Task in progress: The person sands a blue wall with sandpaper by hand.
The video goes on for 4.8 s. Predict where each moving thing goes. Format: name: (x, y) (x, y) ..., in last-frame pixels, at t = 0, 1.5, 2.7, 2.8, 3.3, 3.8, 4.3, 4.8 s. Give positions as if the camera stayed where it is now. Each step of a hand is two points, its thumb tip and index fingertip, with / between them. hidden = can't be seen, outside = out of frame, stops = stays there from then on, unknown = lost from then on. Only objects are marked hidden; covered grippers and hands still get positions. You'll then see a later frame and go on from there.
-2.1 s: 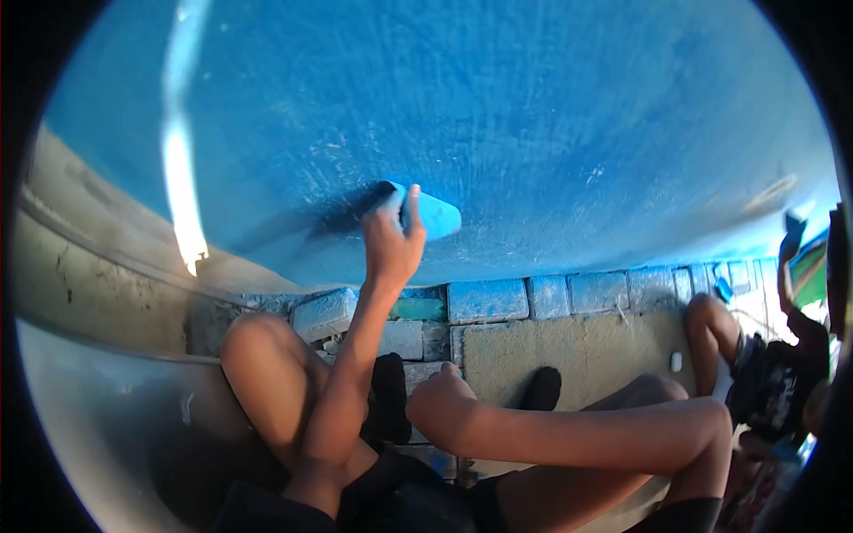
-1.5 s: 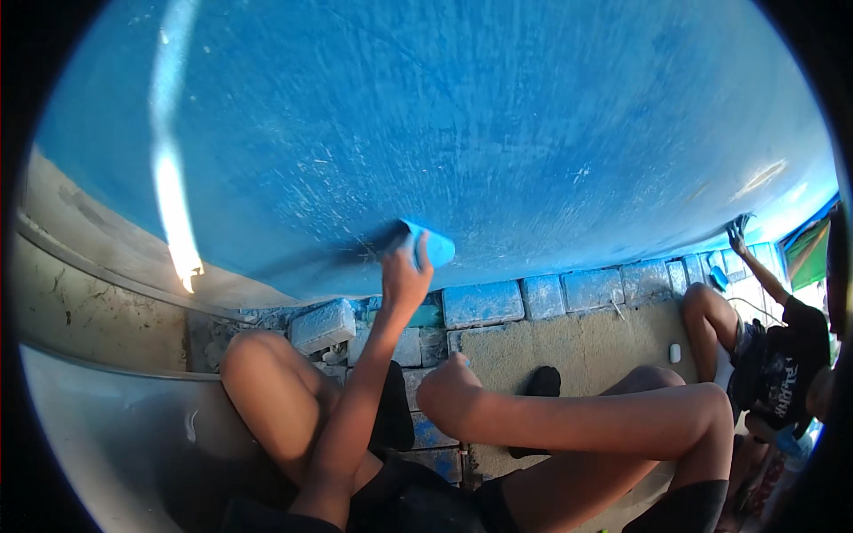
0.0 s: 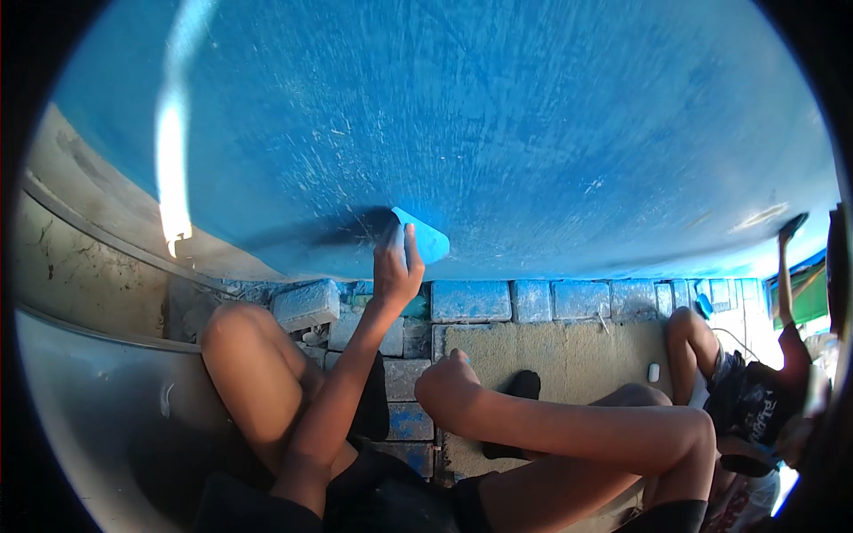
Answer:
blue-dusted sandpaper sheet: (420, 236) (470, 264) (398, 243) (398, 219) (369, 204) (399, 220) (396, 211) (392, 217)
left hand: (404, 227)/(405, 235) (465, 268)/(460, 269) (398, 229)/(390, 236) (385, 210)/(379, 219) (367, 198)/(362, 204) (395, 213)/(390, 218) (390, 202)/(386, 211) (386, 210)/(383, 219)
right hand: (440, 409)/(439, 397) (504, 319)/(505, 305) (432, 438)/(429, 413) (423, 436)/(420, 411) (422, 442)/(418, 414) (430, 442)/(423, 411) (424, 436)/(417, 410) (424, 433)/(417, 411)

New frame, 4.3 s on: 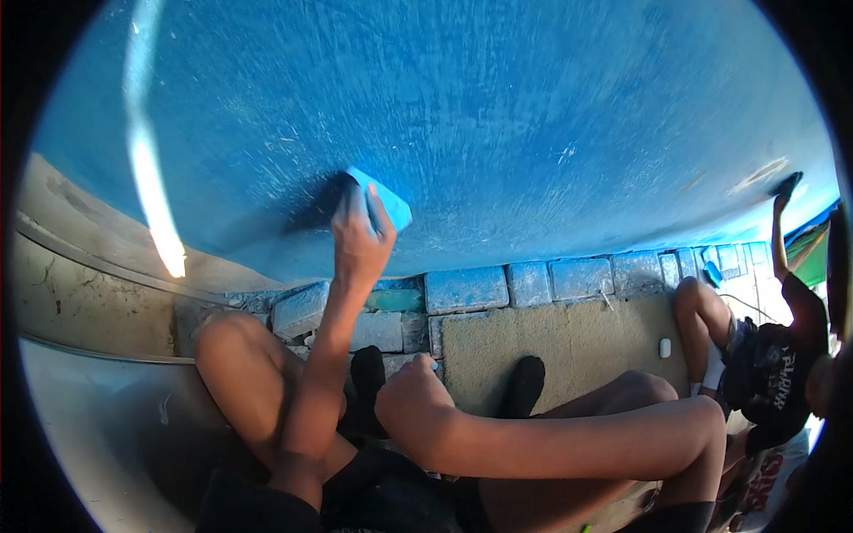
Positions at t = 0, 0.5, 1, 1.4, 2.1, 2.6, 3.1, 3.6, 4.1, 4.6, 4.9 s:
blue-dusted sandpaper sheet: (381, 200) (379, 206) (396, 229) (398, 223) (372, 199) (381, 230) (390, 242) (381, 243) (393, 245) (399, 243) (394, 204)
left hand: (374, 192)/(372, 201) (372, 200)/(371, 209) (389, 209)/(383, 228) (382, 199)/(378, 223) (347, 170)/(345, 192) (387, 216)/(381, 222) (383, 225)/(378, 228) (371, 230)/(368, 231) (395, 233)/(390, 233) (400, 232)/(396, 232) (390, 205)/(386, 207)

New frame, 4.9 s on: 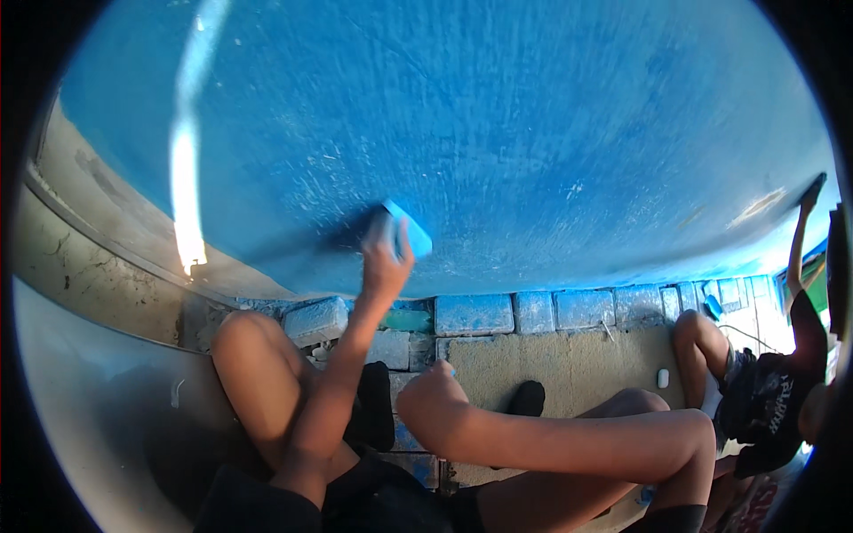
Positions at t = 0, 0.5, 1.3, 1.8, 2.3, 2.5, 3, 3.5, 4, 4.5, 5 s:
blue-dusted sandpaper sheet: (408, 229) (424, 246) (144, 69) (237, 59) (462, 112) (500, 187) (349, 117) (450, 171) (451, 249) (470, 70) (486, 247)
left hand: (404, 230)/(400, 231) (421, 225)/(412, 238) (180, 55)/(159, 67) (265, 67)/(246, 34) (474, 136)/(510, 111) (491, 191)/(533, 195) (373, 138)/(399, 106) (426, 178)/(465, 177) (443, 252)/(465, 253) (473, 95)/(535, 90) (486, 247)/(507, 249)
right hand: (427, 425)/(423, 408) (425, 411)/(431, 399) (419, 386)/(421, 364) (462, 362)/(472, 331) (507, 379)/(523, 362) (499, 375)/(516, 359) (514, 385)/(526, 371) (501, 375)/(513, 362) (513, 380)/(523, 364) (513, 397)/(523, 381) (517, 365)/(528, 347)

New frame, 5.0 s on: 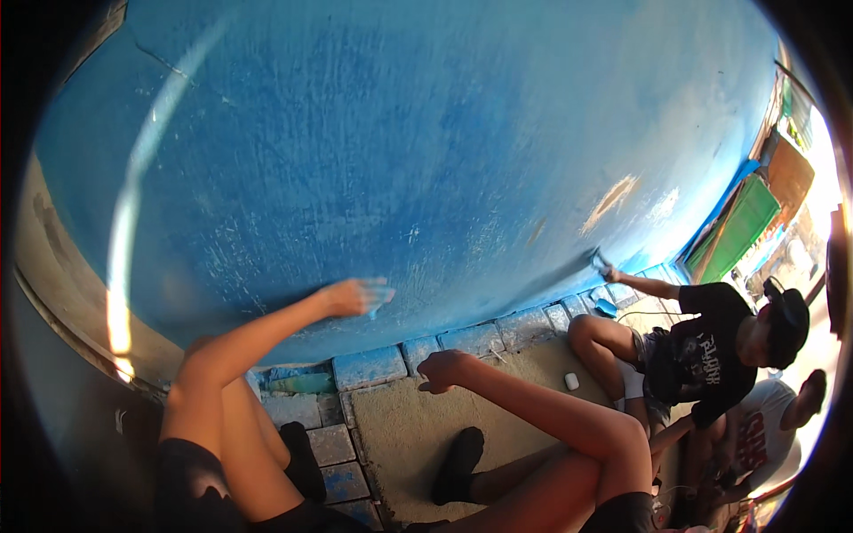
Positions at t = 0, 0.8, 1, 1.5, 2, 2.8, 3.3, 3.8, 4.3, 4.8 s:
blue-dusted sandpaper sheet: (373, 296) (391, 236) (304, 141) (347, 215) (343, 214) (342, 283) (285, 334) (222, 292) (216, 258) (241, 242)
left hand: (374, 295)/(391, 295) (373, 258)/(398, 249) (318, 169)/(349, 144) (329, 224)/(359, 214) (332, 230)/(361, 218) (322, 289)/(350, 281) (291, 320)/(276, 338) (221, 283)/(217, 303) (220, 254)/(222, 264) (244, 243)/(245, 254)
right hand: (422, 391)/(430, 375) (419, 385)/(428, 371) (423, 406)/(436, 396) (408, 393)/(412, 383) (415, 402)/(419, 391) (396, 394)/(407, 382) (388, 386)/(397, 374) (406, 394)/(413, 382) stops

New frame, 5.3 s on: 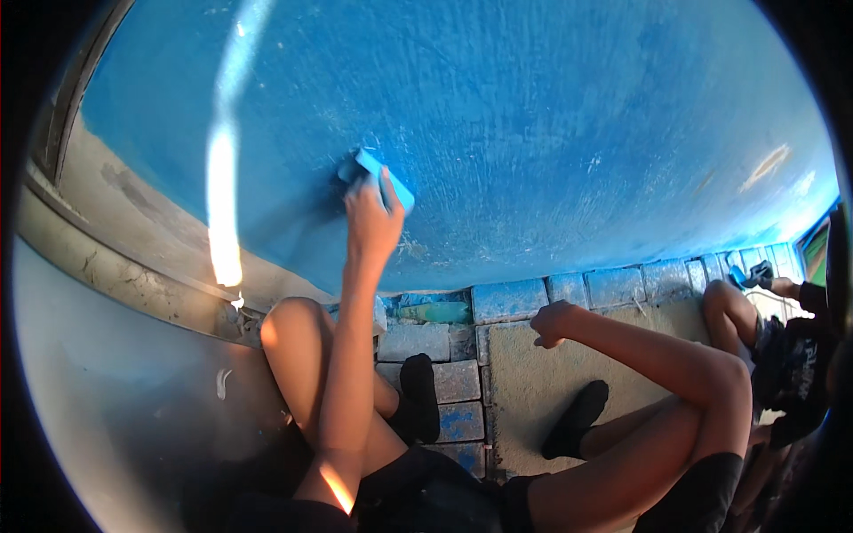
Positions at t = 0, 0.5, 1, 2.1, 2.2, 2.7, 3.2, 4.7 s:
blue-dusted sandpaper sheet: (384, 180) (427, 198) (417, 179) (419, 183) (439, 210) (441, 195) (418, 186) (423, 183)
left hand: (403, 178)/(400, 191) (423, 200)/(414, 217) (426, 180)/(419, 191) (432, 180)/(421, 198) (451, 206)/(441, 220) (447, 195)/(436, 208) (433, 180)/(425, 197) (433, 178)/(427, 196)
right hand: (543, 345)/(552, 334) (534, 346)/(544, 333) (542, 351)/(554, 339) (548, 352)/(556, 343) (555, 353)/(562, 345) (559, 352)/(567, 345) (549, 353)/(557, 342) (606, 305)/(604, 298)

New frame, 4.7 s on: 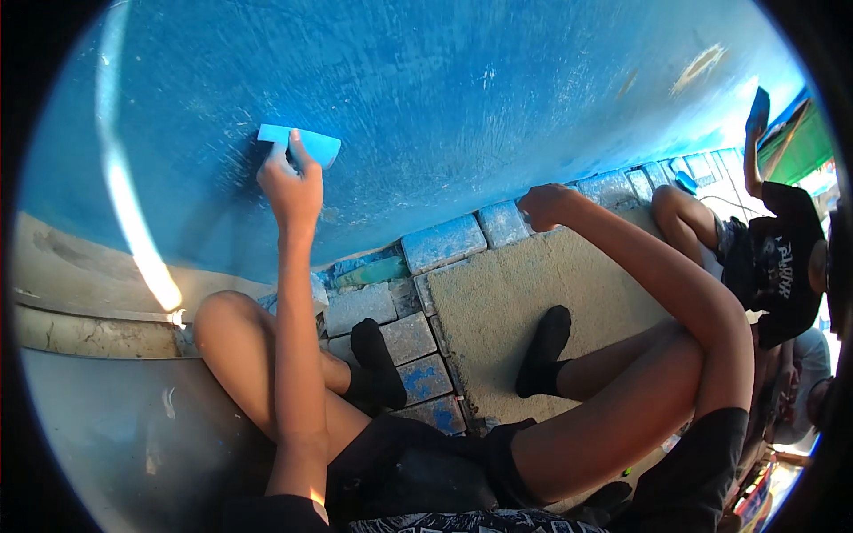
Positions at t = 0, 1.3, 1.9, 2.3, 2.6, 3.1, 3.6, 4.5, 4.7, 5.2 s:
blue-dusted sandpaper sheet: (300, 145) (351, 201) (355, 187) (363, 213) (357, 147) (362, 156) (358, 141) (259, 11) outside outside
left hand: (307, 137)/(309, 158) (360, 188)/(354, 198) (365, 179)/(360, 191) (368, 208)/(361, 219) (359, 145)/(357, 163) (372, 148)/(369, 163) (354, 136)/(345, 153) (283, 13)/(280, 23) outside (337, 8)/outside
right hand: (537, 225)/(534, 219) (487, 241)/(490, 224) (496, 254)/(501, 239) (506, 268)/(509, 253) (517, 270)/(523, 254) (517, 270)/(521, 254) (502, 259)/(503, 240) (493, 264)/(498, 249) (505, 269)/(509, 254) (523, 275)/(530, 262)

